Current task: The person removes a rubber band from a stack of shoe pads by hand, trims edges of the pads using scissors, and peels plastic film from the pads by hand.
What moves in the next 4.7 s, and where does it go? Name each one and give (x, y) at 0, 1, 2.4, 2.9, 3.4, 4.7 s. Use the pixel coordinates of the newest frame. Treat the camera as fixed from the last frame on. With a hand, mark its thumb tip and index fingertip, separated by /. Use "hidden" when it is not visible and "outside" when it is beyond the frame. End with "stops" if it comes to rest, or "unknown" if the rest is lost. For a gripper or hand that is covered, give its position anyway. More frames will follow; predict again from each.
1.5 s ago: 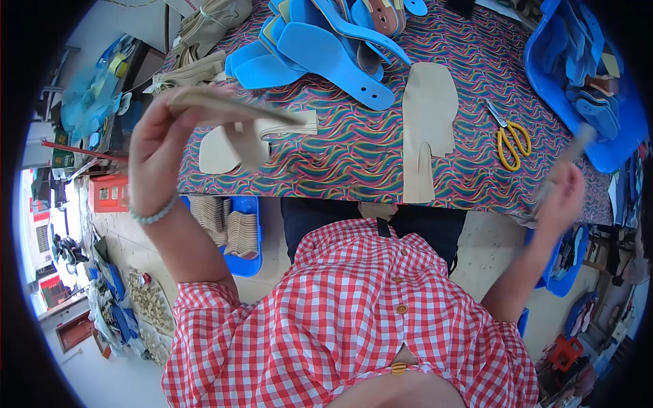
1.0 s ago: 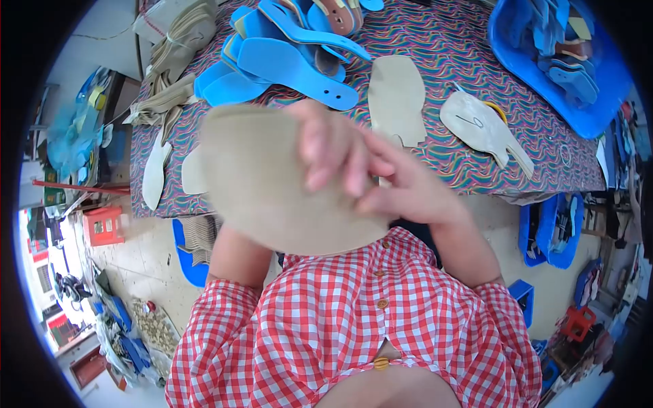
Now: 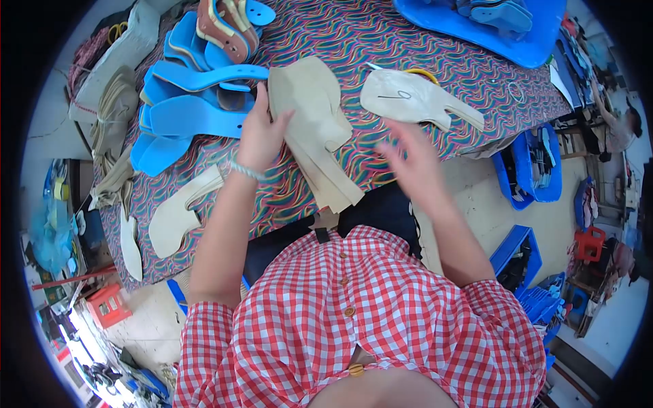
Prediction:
stack of beige shoe pads: (311, 114) (312, 98) stops
stack of beige shoe pads: (410, 100) (372, 160) (347, 167) (294, 146) (226, 133) (177, 216)
clear plastic film marked 10: hidden hidden (351, 184) (394, 189) (428, 198) hidden
left hand: (288, 107)/(270, 80) (339, 132)/(352, 117) (327, 145)/(346, 135) (239, 110)/(260, 101) (129, 102)/(155, 78) (123, 258)/(120, 265)
right hand: (382, 149)/(390, 115) (387, 146)/(388, 133) (354, 181)/(366, 178) (422, 218)/(430, 222) (431, 227)/(430, 223) (243, 224)/(228, 197)

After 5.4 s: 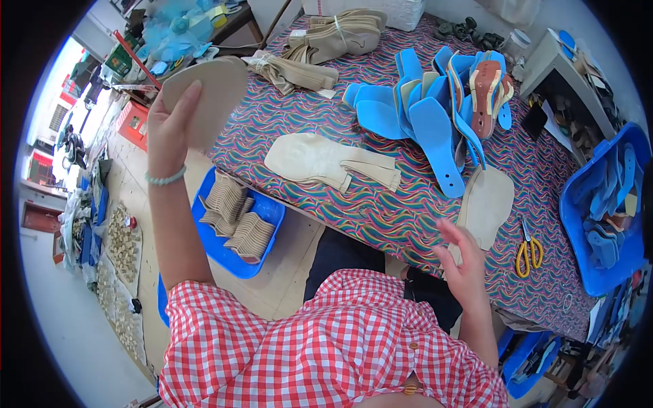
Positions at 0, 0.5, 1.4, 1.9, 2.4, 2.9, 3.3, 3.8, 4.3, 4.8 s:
stack of beige shoe pads: (207, 100) (440, 240) (462, 244) (462, 248) (467, 250) (464, 250) (459, 261) (459, 255) (456, 244) (469, 247)
yellow-handled scissors: (529, 249) (529, 249) (520, 272) (492, 288) (504, 295) (493, 293) (538, 272) (513, 253) (504, 276) (481, 288)
left hand: (195, 91)/(195, 80) (439, 219)/(443, 211) (459, 235)/(462, 227) (462, 246)/(464, 235) (465, 245)/(468, 232) (462, 249)/(465, 239) (455, 257)/(461, 245) (467, 235)/(472, 226) (457, 227)/(460, 220) (464, 234)/(465, 227)
right hand: (434, 250)/(443, 221) (449, 251)/(447, 232) (519, 273)/(513, 255) (498, 295)/(467, 269) (518, 319)/(473, 271) (506, 302)/(468, 274) (521, 266)/(535, 241) (489, 253)/(508, 221) (491, 289)/(493, 252) (481, 294)/(458, 272)

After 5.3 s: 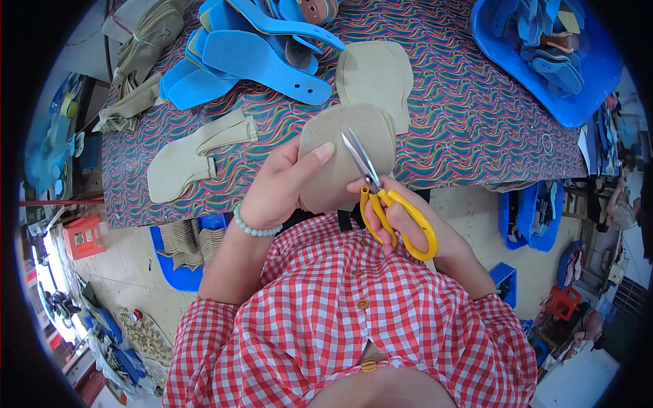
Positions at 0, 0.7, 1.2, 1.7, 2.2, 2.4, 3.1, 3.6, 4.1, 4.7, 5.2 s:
stack of beige shoe pads: (347, 155) (346, 169) (348, 167) (329, 195) (293, 158) (275, 148) (279, 137) (300, 139) (322, 157) (326, 159) (328, 181)
yellow-handled scissors: (384, 200) (463, 107) (470, 108) stops
clear plastic film: hidden hidden hidden hidden (392, 199) (443, 247) hidden hidden hidden hidden hidden
left hand: (325, 146)/(339, 136) (330, 168)/(336, 154) (338, 192)/(345, 164) (303, 186)/(322, 180) (239, 142)/(256, 125) (216, 142)/(231, 121) (204, 123)/(250, 81) (290, 145)/(301, 113) (316, 161)/(328, 128) (320, 164)/(329, 132) (315, 160)/(340, 146)
right hand: (379, 206)/(353, 189) (465, 109)/(474, 96) (349, 185)/(356, 175) (330, 222)/(328, 216) (426, 206)/(430, 204) (452, 243)/(454, 238) (312, 124)/(305, 105) (335, 138)/(354, 100) (336, 139)/(348, 127) (335, 137)/(350, 125) (339, 159)/(344, 151)

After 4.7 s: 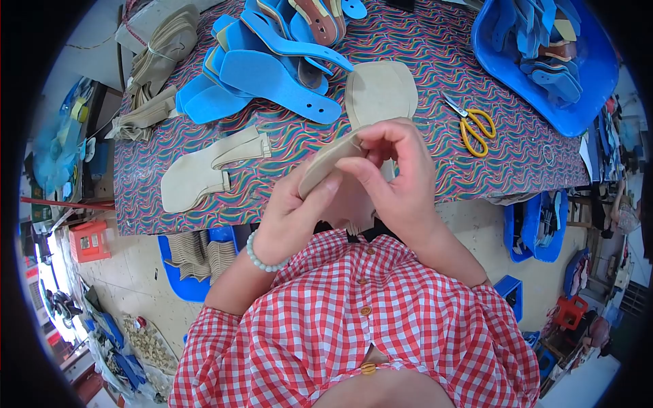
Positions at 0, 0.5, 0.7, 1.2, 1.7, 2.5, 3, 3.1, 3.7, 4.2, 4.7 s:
stack of beige shoe pads: (339, 175) (341, 196) (337, 207) (350, 179) (273, 131) (315, 153) (319, 136) (319, 135) (340, 145) (342, 149) (344, 151)
clear plastic film: hidden hidden hidden (345, 200) (410, 198) hidden hidden hidden hidden hidden hidden
left hand: (334, 180)/(341, 151) (330, 177)/(352, 164) (329, 173)/(347, 169) (335, 165)/(349, 153) (206, 105)/(221, 83) (225, 138)/(264, 109) (311, 147)/(322, 135) (311, 154)/(325, 147) (318, 158)/(327, 149) (306, 150)/(328, 145) (302, 141)/(329, 136)
right hand: (347, 156)/(361, 146) (350, 176)/(355, 169) (344, 194)/(344, 190) (349, 209)/(356, 205) (423, 223)/(426, 222) (326, 150)/(317, 124) (327, 186)/(347, 129) (323, 185)/(348, 126) (365, 150)/(363, 122) (372, 151)/(358, 133) (378, 148)/(364, 130)

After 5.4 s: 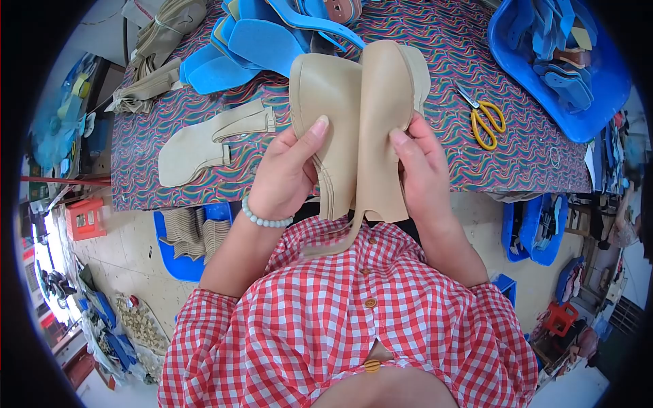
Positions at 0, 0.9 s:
stack of beige shoe pads: (354, 128) (368, 128)
left hand: (318, 120)/(338, 113) (341, 224)/(359, 206)
right hand: (397, 131)/(383, 106) (359, 208)/(359, 148)

